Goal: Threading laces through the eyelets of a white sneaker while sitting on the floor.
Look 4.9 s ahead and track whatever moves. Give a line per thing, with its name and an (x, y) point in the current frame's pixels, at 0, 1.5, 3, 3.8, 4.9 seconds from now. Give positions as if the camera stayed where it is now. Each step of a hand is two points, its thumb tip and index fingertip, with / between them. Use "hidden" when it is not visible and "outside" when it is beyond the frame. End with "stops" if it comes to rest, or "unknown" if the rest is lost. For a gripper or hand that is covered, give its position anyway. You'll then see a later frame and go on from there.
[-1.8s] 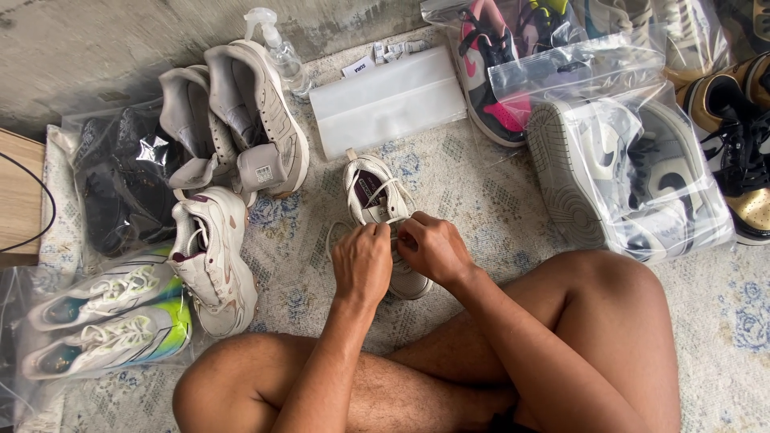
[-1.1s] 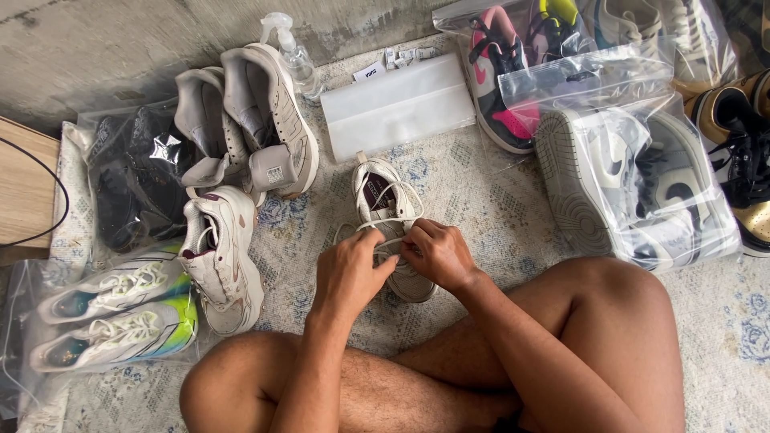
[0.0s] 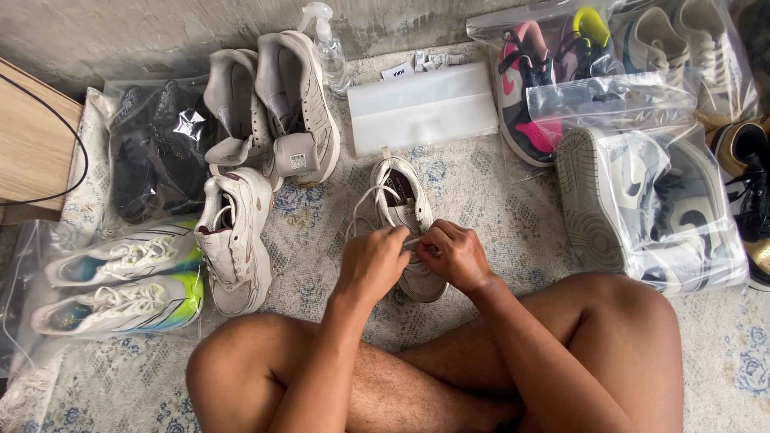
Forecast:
white shoelace: (397, 233) (393, 249) (377, 249) (390, 233) (388, 233)
left hand: (405, 253)/(405, 237) (380, 280)/(370, 269) (315, 258)/(316, 257) (357, 229)/(350, 229) (338, 233)/(329, 233)
right hand: (423, 245)/(430, 245) (428, 242)/(431, 243) (422, 249)/(428, 246) (416, 235)/(420, 236) (434, 232)/(437, 237)

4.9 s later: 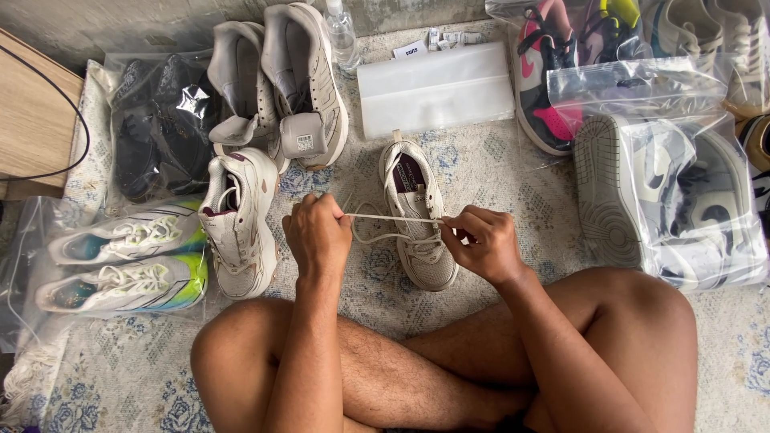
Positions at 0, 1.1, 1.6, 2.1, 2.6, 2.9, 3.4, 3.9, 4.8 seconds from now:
white shoelace: (397, 221) (432, 240) (436, 238) (436, 238) (439, 240) (438, 239) (436, 241) (439, 239) (442, 236)
left hand: (345, 220)/(336, 220) (422, 228)/(425, 222) (431, 236)/(430, 232) (428, 235)/(427, 237) (441, 216)/(438, 214) (437, 222)/(439, 224) (430, 220)/(431, 221) (421, 226)/(434, 221) (428, 235)/(424, 235)
right hand: (445, 221)/(449, 227) (454, 240)/(455, 232) (452, 241)/(454, 235) (452, 240)/(456, 237) (446, 238)/(449, 239) (443, 238)/(446, 238) (439, 240)/(446, 238) (452, 242)/(452, 238) (459, 236)/(453, 223)

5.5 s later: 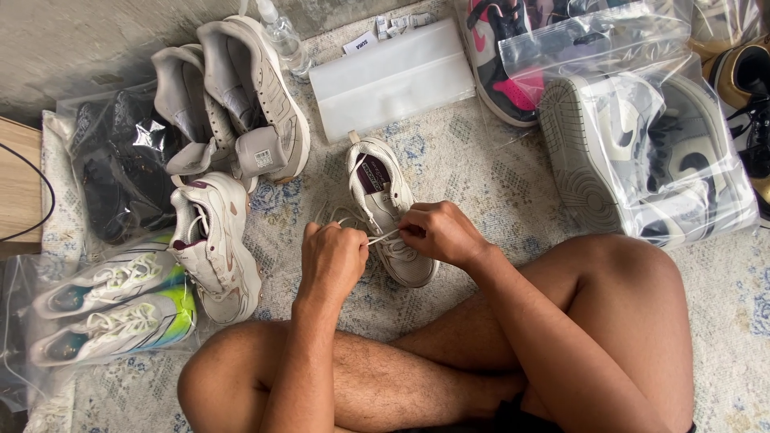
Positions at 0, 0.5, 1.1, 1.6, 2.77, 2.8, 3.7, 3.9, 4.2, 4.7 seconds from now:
white shoelace: (385, 237) (379, 238) (381, 238) (378, 235) (368, 243) (368, 243) (360, 257) (361, 255) (357, 240) (358, 230)
left hand: (362, 249)/(360, 253) (352, 248)/(352, 254) (345, 245)/(347, 249) (338, 246)/(340, 250) (318, 264)/(322, 264) (315, 265)/(318, 265) (270, 325)/(266, 323) (276, 323)/(268, 316) (265, 277)/(258, 272) (266, 254)/(266, 252)
right hand: (402, 235)/(405, 231) (403, 234)/(401, 232) (416, 239)/(417, 234) (408, 237)/(411, 230) (423, 234)/(408, 230) (423, 234)/(409, 231) (419, 232)/(411, 228) (420, 230)/(411, 228) (419, 233)/(411, 229) (420, 226)/(413, 227)

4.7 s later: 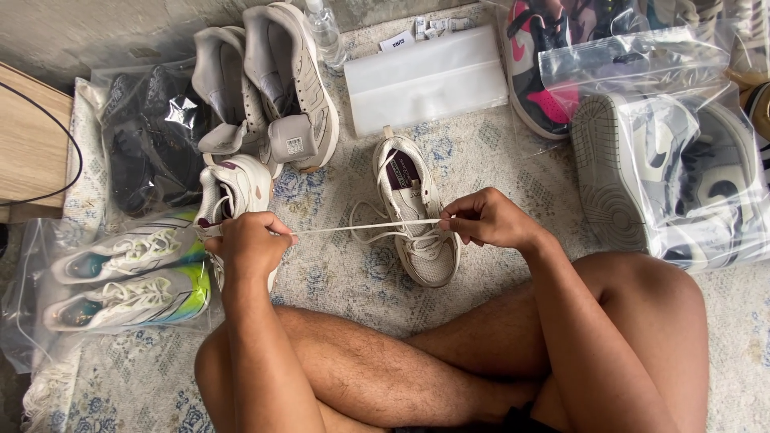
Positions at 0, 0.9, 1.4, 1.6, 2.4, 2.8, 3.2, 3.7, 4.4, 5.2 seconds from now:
white shoelace: (385, 225) (439, 238) (443, 238) (436, 242) (405, 232) (414, 232) (425, 227) (447, 217) (462, 203) (457, 194)
left hand: (290, 240)/(290, 239) (406, 254)/(406, 251) (399, 242)/(390, 231) (397, 240)/(390, 240) (392, 222)/(403, 214) (407, 242)/(415, 229) (405, 239)/(406, 237) (402, 242)/(405, 238) (402, 239)/(397, 242) (408, 208)/(406, 211)
right hand: (449, 226)/(441, 227) (500, 240)/(505, 238) (529, 228)/(504, 231) (487, 225)/(471, 217) (413, 228)/(412, 223) (417, 221)/(417, 219) (430, 205)/(427, 209) (485, 167)/(477, 170) (545, 138)/(528, 141) (514, 149)/(497, 150)

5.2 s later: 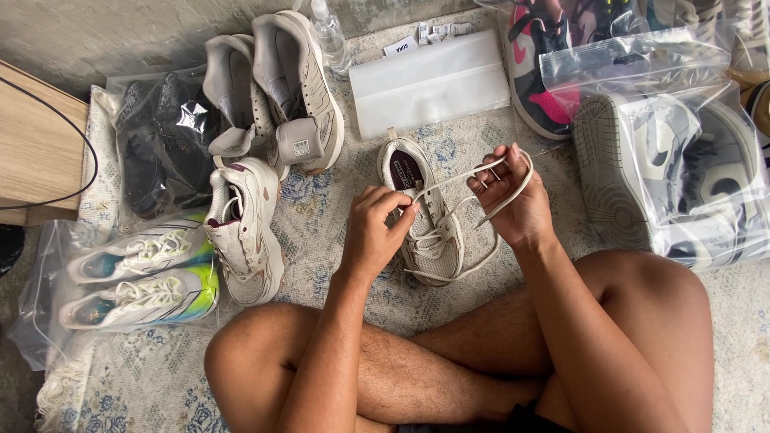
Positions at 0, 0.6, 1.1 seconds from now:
white shoelace: (460, 192) (446, 206) (438, 233)
left hand: (412, 206)/(410, 209) (413, 199)/(415, 196) (426, 211)/(427, 205)
right hand: (515, 148)/(499, 150) (504, 211)/(478, 209) (449, 219)/(437, 179)

